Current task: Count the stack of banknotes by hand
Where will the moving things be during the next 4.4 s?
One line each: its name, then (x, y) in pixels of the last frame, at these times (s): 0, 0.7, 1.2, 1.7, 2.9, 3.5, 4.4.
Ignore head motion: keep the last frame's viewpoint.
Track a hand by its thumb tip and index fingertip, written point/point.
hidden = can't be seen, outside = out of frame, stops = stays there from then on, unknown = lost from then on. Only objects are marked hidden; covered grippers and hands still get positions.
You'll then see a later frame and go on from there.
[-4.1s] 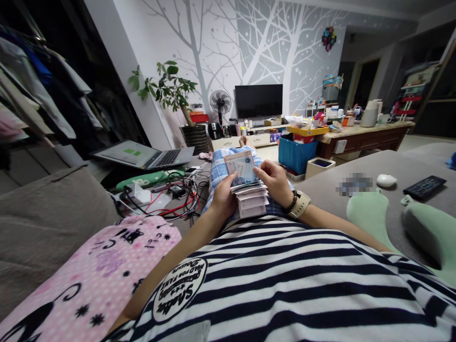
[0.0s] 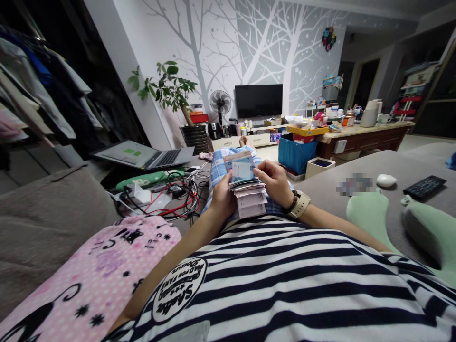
right hand: (246, 167)/(257, 176) (249, 166)/(256, 173) (250, 165)/(257, 177) (255, 163)/(257, 182) (250, 165)/(259, 177) stops

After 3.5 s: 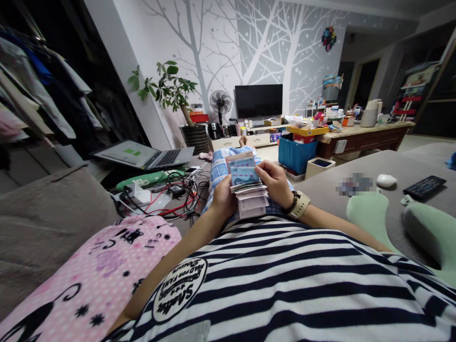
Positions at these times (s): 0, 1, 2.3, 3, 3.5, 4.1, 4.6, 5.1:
right hand: (249, 165)/(258, 177) (249, 165)/(259, 178) (250, 164)/(260, 177) (249, 165)/(259, 177) (249, 164)/(260, 178) (249, 164)/(257, 176) (240, 171)/(259, 174) (248, 165)/(263, 177)

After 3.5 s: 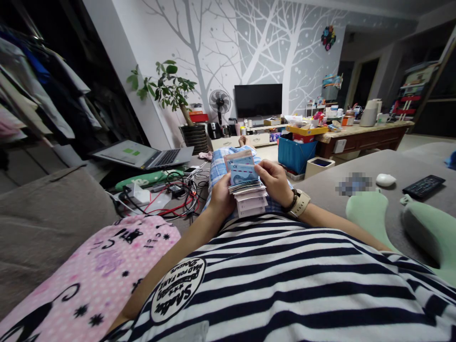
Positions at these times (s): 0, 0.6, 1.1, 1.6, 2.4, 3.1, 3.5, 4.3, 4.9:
right hand: (248, 163)/(259, 177) (248, 163)/(257, 175) (239, 170)/(258, 173) (247, 165)/(262, 176) (247, 164)/(261, 176) (248, 164)/(258, 176) (249, 163)/(258, 177) (240, 169)/(260, 172) (248, 163)/(260, 176)

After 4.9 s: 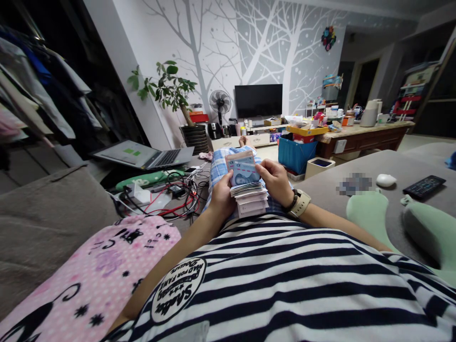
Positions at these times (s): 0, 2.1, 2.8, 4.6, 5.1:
right hand: (249, 163)/(261, 176) (250, 164)/(259, 177) (242, 170)/(259, 178) (249, 162)/(261, 176) (251, 163)/(260, 176)

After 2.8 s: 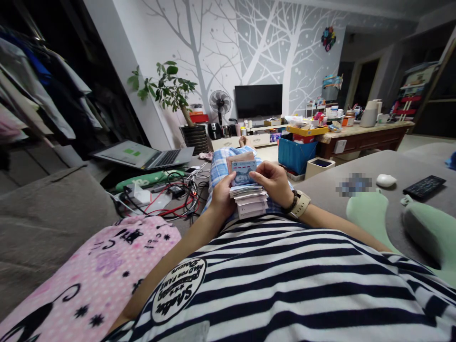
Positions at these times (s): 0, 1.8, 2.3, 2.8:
right hand: (242, 171)/(259, 179) (249, 162)/(261, 176) (251, 163)/(260, 176) (256, 161)/(256, 180)

